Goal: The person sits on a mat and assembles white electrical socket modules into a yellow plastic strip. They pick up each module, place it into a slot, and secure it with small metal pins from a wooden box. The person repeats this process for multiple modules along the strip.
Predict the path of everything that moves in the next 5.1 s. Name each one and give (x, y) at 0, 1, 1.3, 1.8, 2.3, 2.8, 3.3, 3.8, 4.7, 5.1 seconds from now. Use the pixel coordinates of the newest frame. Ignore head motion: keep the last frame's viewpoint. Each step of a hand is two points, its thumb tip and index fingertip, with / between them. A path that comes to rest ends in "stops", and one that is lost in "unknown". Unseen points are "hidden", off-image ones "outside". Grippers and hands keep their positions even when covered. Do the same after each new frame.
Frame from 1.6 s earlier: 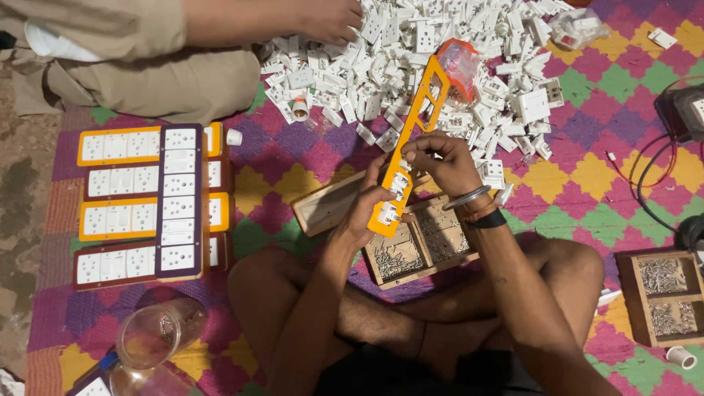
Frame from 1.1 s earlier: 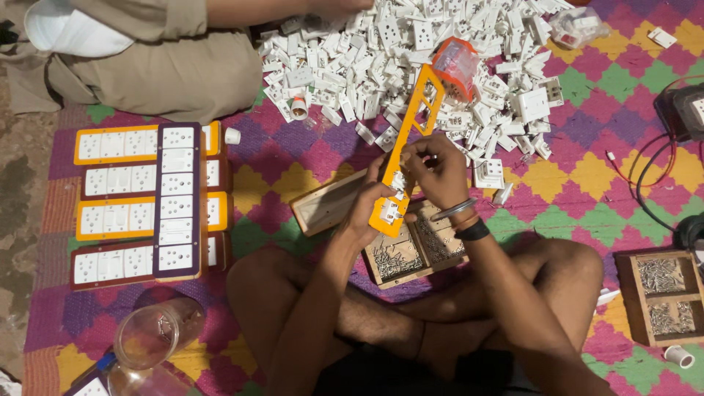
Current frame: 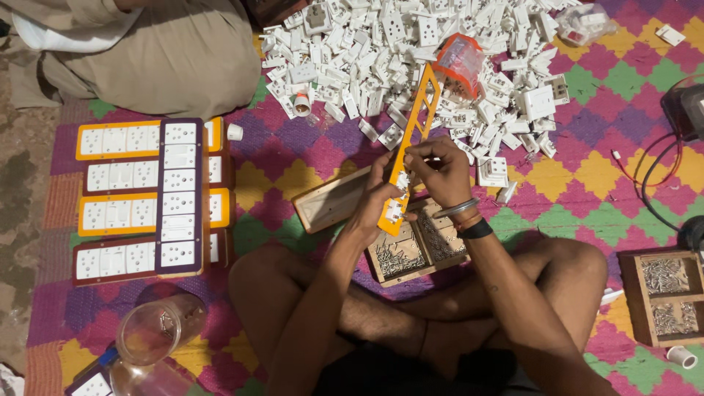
yellow plastic socket strip: (409, 150) (411, 148) (411, 147) (412, 149) (412, 147) (412, 147) (416, 151) (420, 152) (428, 155) (421, 150)
left hand: (399, 192)/(398, 153) (402, 194)/(399, 154) (400, 195)/(398, 154) (402, 196)/(398, 157) (404, 197)/(400, 156) (404, 197)/(399, 156) (406, 199)/(403, 159) (409, 203)/(407, 161) (414, 206)/(416, 164) (397, 202)/(381, 151)
right hand: (410, 159)/(411, 151) (410, 157)/(415, 153) (412, 159)/(414, 152) (416, 153)/(416, 152) (412, 161)/(415, 156) (414, 160)/(416, 156) (415, 160)/(423, 152) (427, 154)/(436, 149) (429, 163)/(442, 154) (440, 155)/(441, 162)

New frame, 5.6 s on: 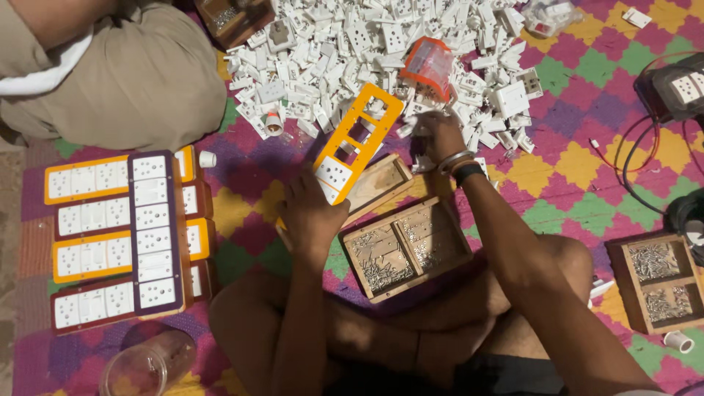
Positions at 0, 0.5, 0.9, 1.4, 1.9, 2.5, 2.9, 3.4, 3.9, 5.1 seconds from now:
yellow plastic socket strip: (342, 160) (333, 158) (309, 157) (318, 157) (342, 168) (376, 177) (386, 182) (372, 175) stops
white socket module: hidden hidden hidden hidden (422, 120) (400, 180) (398, 177) (384, 170) (381, 172) (378, 171)
left hand: (334, 197)/(309, 169) (330, 199)/(296, 167) (315, 197)/(276, 167) (324, 197)/(285, 167) (338, 204)/(310, 169) (362, 213)/(346, 165) (370, 218)/(355, 167) (362, 212)/(341, 164) (357, 215)/(339, 167) (358, 213)/(336, 169)
right hand: (428, 128)/(420, 111) (449, 103)/(450, 96) (391, 112)/(385, 98) (385, 76)/(395, 55) (430, 127)/(435, 115) (414, 180)/(409, 168) (403, 166)/(386, 154) (415, 222)/(413, 209) (430, 249)/(425, 226) (390, 272)/(381, 262)

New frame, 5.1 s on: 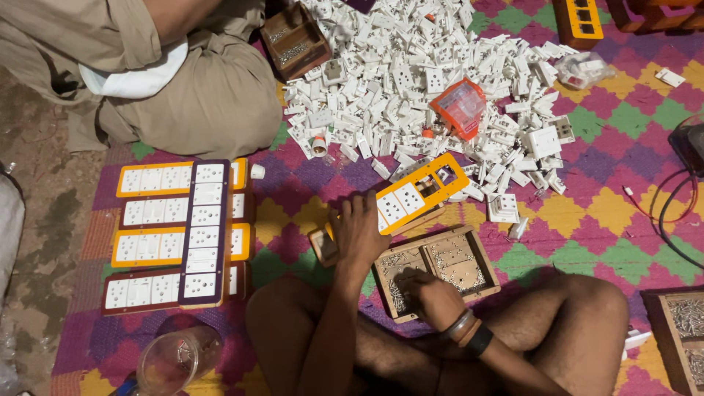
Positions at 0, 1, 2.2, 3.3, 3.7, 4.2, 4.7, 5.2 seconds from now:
yellow plastic socket strip: (398, 202) (404, 202) (405, 195) (400, 198) (406, 203) (409, 205) (414, 206) (415, 204)
white socket module: (409, 198) (414, 197) (416, 190) (410, 193) (418, 199) stops
left hand: (386, 236)/(370, 193) (387, 236)/(374, 190) (396, 235)/(375, 189) (386, 234)/(371, 190) (388, 236)/(379, 189) (395, 240)/(382, 189) (402, 241)/(386, 190) (400, 239)/(384, 194)
right hand: (412, 299)/(405, 288) (430, 207)/(427, 201) (426, 199)/(442, 197) (415, 276)/(416, 270) (438, 193)/(435, 187) (422, 188)/(419, 186) (422, 189)/(428, 185) (468, 186)/(477, 187)

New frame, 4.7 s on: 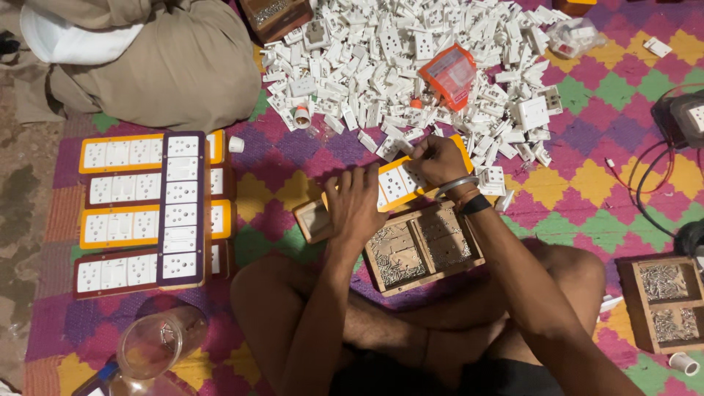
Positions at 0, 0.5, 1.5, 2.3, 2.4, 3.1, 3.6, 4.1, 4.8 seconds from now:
yellow plastic socket strip: (400, 179) (401, 177) (402, 189) (367, 160) (368, 160) (376, 164) (384, 169) (384, 169) (376, 174)
white socket module: (411, 175) (411, 172) (408, 176) (371, 145) (372, 145) (384, 151) (391, 158) (390, 157) (384, 157)
left hand: (389, 215)/(372, 164) (387, 213)/(371, 168) (397, 217)/(407, 177) (349, 179)/(368, 151) (350, 179)/(370, 152) (362, 184)/(377, 152) (369, 189)/(380, 153) (369, 192)/(379, 157) (358, 189)/(381, 168)
right hand: (409, 162)/(415, 158) (456, 159)/(464, 160) (456, 147)/(450, 150) (426, 249)/(423, 237) (422, 248)/(423, 238) (428, 247)/(422, 238) (424, 174)/(420, 172) (410, 163)/(406, 163) (399, 169)/(401, 160)

